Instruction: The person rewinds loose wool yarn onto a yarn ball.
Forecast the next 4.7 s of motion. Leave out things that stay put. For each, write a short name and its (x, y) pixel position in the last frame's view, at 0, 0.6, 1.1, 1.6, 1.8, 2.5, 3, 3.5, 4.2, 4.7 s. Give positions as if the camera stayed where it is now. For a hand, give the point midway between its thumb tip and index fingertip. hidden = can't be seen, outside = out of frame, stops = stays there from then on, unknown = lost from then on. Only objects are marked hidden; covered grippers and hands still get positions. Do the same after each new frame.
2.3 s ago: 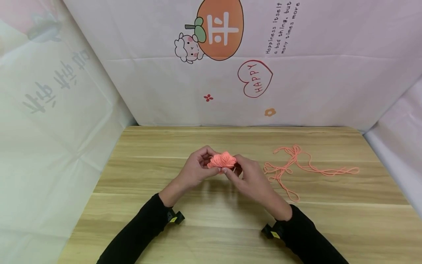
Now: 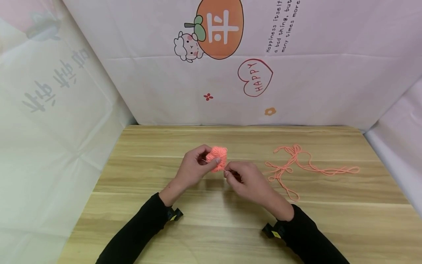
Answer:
coral pink yarn ball: (218, 158) (222, 170) (226, 180) (230, 180) (230, 178) (223, 164) (219, 158) (218, 157) (222, 164) (224, 170)
left hand: (222, 159) (229, 171) (232, 181) (234, 183) (234, 178) (226, 165) (221, 159) (219, 159) (226, 165) (229, 170)
right hand: (230, 176) (234, 173) (238, 166) (239, 165) (239, 165) (234, 169) (234, 173) (232, 173) (235, 170) (238, 167)

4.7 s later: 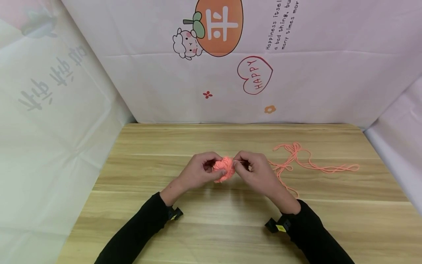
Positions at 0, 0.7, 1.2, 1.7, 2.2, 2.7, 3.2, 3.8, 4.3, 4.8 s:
coral pink yarn ball: (224, 169) (227, 177) (229, 177) (228, 173) (224, 162) (220, 155) (221, 157) (224, 167) (226, 173) (228, 178)
left hand: (229, 169) (231, 177) (232, 177) (230, 172) (225, 163) (220, 157) (221, 159) (227, 166) (229, 171) (230, 176)

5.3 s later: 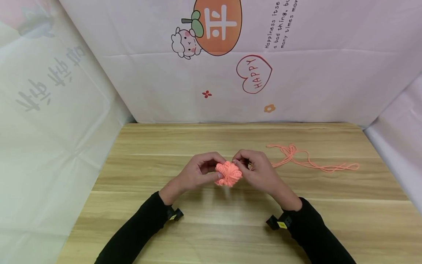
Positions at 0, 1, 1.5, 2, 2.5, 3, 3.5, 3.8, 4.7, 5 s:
coral pink yarn ball: (228, 174) (224, 160) (222, 154) (221, 156) (224, 161) (224, 170) (229, 179) (229, 181) (227, 170) (223, 162)
loose coral pink yarn strand: (297, 159) (295, 161) (293, 162) (292, 164) stops
left hand: (228, 171) (225, 160) (221, 155) (221, 158) (224, 162) (228, 170) (229, 176) (228, 179) (225, 169) (221, 163)

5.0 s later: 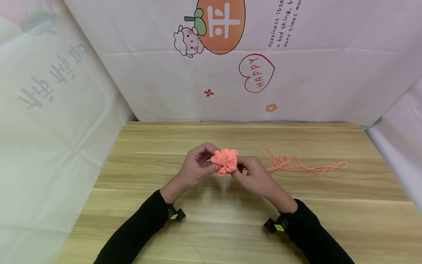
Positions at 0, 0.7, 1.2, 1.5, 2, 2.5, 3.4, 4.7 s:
coral pink yarn ball: (225, 161) (223, 154) (226, 159) (227, 166) (230, 177) (231, 181) (232, 175) (224, 154)
loose coral pink yarn strand: (292, 165) (291, 166) (291, 166) (292, 166) (292, 166) (292, 166) (291, 169) (286, 172)
left hand: (223, 162) (222, 158) (225, 161) (227, 166) (230, 174) (229, 178) (229, 173) (221, 156)
right hand: (232, 169) (233, 173) (235, 171) (238, 169) (241, 167) (239, 167) (235, 170) (232, 171)

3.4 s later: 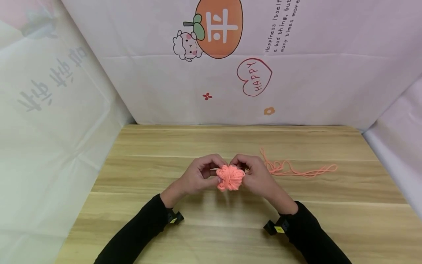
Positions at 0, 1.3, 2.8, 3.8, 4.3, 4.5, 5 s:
coral pink yarn ball: (230, 177) (222, 156) (225, 174) (229, 185) (230, 184) (230, 183) (230, 178)
loose coral pink yarn strand: (289, 171) (283, 174) stops
left hand: (227, 175) (219, 159) (226, 173) (226, 182) (227, 180) (226, 178) (225, 175)

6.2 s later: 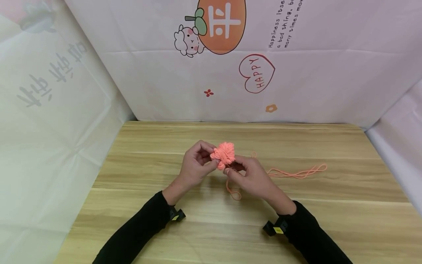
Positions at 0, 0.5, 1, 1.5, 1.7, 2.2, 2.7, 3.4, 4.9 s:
coral pink yarn ball: (224, 155) (227, 156) (227, 160) (226, 159) (221, 155) (218, 152) (219, 155) (225, 169) (231, 179)
left hand: (220, 158) (224, 161) (229, 162) (227, 163) (223, 158) (219, 155) (220, 159) (228, 171) (233, 179)
right hand: (229, 168) (230, 161) (232, 165) (231, 166) (231, 163) (232, 168) (235, 173) (239, 171) (241, 165)

